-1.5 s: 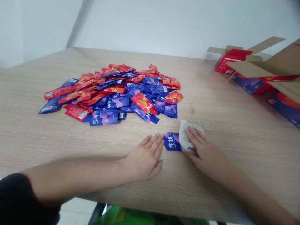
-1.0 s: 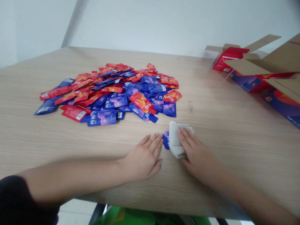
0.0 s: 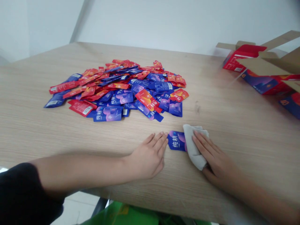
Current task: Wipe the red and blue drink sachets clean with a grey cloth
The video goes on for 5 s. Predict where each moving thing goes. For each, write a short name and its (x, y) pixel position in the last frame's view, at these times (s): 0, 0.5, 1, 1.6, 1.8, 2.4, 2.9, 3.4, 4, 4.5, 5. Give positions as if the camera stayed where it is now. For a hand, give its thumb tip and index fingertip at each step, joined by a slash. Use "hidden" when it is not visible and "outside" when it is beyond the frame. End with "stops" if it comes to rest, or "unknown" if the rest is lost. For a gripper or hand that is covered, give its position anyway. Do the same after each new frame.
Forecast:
grey cloth: (195, 145) (173, 143) (193, 143) (180, 143) (181, 143) (179, 141) (180, 142) (180, 142) (181, 142) (183, 144) (185, 142)
blue drink sachet: (180, 141) (191, 136) (179, 140) (167, 138) (167, 137) (164, 136) (197, 138) (198, 140) (168, 139) (169, 140) (171, 143)
right hand: (202, 160)/(192, 138) (180, 158)/(169, 137) (198, 158)/(189, 136) (186, 159)/(175, 138) (184, 160)/(174, 137) (184, 158)/(174, 146) (183, 161)/(172, 147) (182, 163)/(170, 149) (194, 156)/(180, 153) (197, 155)/(182, 150) (202, 155)/(184, 148)

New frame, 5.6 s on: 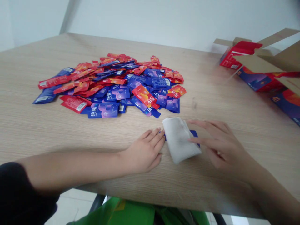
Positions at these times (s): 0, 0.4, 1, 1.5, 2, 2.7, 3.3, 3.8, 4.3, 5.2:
grey cloth: (180, 139) (177, 139) (177, 138) (177, 139) (177, 139) (177, 140) (190, 139) (179, 138) (179, 137) (177, 137)
blue drink sachet: (194, 135) (161, 133) (194, 133) (194, 134) (194, 135) (195, 138) (174, 136) (166, 135) stops
right hand: (206, 145)/(188, 142) (180, 154)/(171, 138) (175, 158)/(164, 137) (182, 156)/(170, 133) (180, 156)/(165, 137) (180, 157)/(166, 137) (189, 155)/(178, 135) (184, 156)/(168, 135) (183, 155)/(168, 136) (175, 155)/(166, 137)

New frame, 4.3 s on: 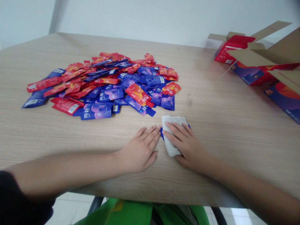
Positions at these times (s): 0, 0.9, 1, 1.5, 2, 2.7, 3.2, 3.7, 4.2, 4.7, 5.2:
grey cloth: (174, 134) (172, 135) (172, 135) (181, 133) (169, 135) (176, 134) (190, 135) (172, 137) (194, 137) (175, 137) (189, 134)
blue drink sachet: (162, 133) (164, 133) (164, 133) (165, 132) (188, 132) (162, 133) (173, 133) (190, 132) (175, 133) (162, 132) (171, 132)
right hand: (179, 152)/(164, 134) (171, 153)/(161, 135) (171, 152)/(161, 135) (178, 148)/(174, 128) (172, 152)/(161, 132) (179, 151)/(169, 132) (189, 149)/(182, 132) (173, 153)/(163, 134) (192, 150)/(187, 134) (181, 154)/(168, 134) (187, 147)/(182, 130)

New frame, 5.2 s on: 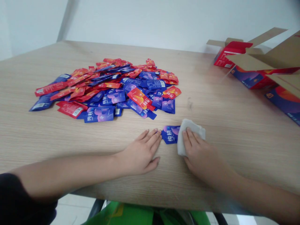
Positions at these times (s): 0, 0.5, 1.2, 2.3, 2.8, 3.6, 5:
grey cloth: (190, 137) (185, 142) (172, 133) (171, 138) stops
blue drink sachet: (172, 134) (170, 140) (189, 129) (157, 136) stops
left hand: (159, 159)/(163, 138) (159, 161)/(165, 142) (160, 158)/(162, 134) (167, 113)/(175, 104) (162, 106)/(169, 98) (156, 104)/(161, 94) (102, 118)/(104, 103)
right hand: (188, 151)/(183, 133) (194, 159)/(176, 139) (172, 150)/(162, 133) (173, 156)/(163, 136) (170, 157)/(162, 136) (170, 158)/(161, 137) (174, 155)/(162, 137)

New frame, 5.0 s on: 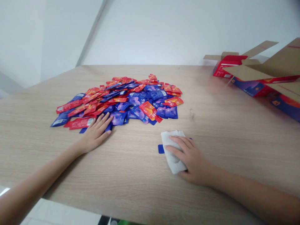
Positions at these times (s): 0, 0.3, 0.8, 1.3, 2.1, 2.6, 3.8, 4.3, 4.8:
grey cloth: (174, 151) (174, 151) (174, 150) (174, 149) (175, 147) (175, 147) (184, 143) (193, 145) (176, 146)
blue drink sachet: (161, 149) (161, 149) (161, 149) (161, 149) (195, 141) (163, 141) (169, 145) (175, 144) (192, 143)
left hand: (110, 131)/(112, 117) (115, 126)/(116, 112) (119, 126)/(124, 115) (150, 151)/(158, 130) (173, 172)/(166, 144) (171, 170)/(165, 145) (171, 177)/(166, 145) stops
right hand: (180, 169)/(166, 149) (180, 169)/(166, 149) (178, 167)/(166, 149) (177, 168)/(166, 148) (175, 165)/(166, 143) (178, 165)/(168, 144) (183, 159)/(173, 140) (193, 157)/(187, 138) (176, 161)/(167, 141)

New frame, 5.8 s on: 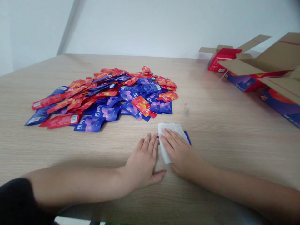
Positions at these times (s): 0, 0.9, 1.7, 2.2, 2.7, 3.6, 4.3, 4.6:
grey cloth: (172, 141) (178, 144) (179, 145) (186, 142) (192, 142) (188, 142) (177, 143) (189, 144)
blue drink sachet: (187, 137) (162, 140) (163, 140) (168, 140) (171, 140) (169, 140) (164, 141) (172, 142)
right hand: (169, 157)/(160, 137) (176, 155)/(167, 139) (178, 158)/(167, 141) (187, 156)/(174, 136) (193, 154)/(181, 134) (187, 157)/(177, 138) (183, 157)/(166, 141) (200, 161)/(178, 142)

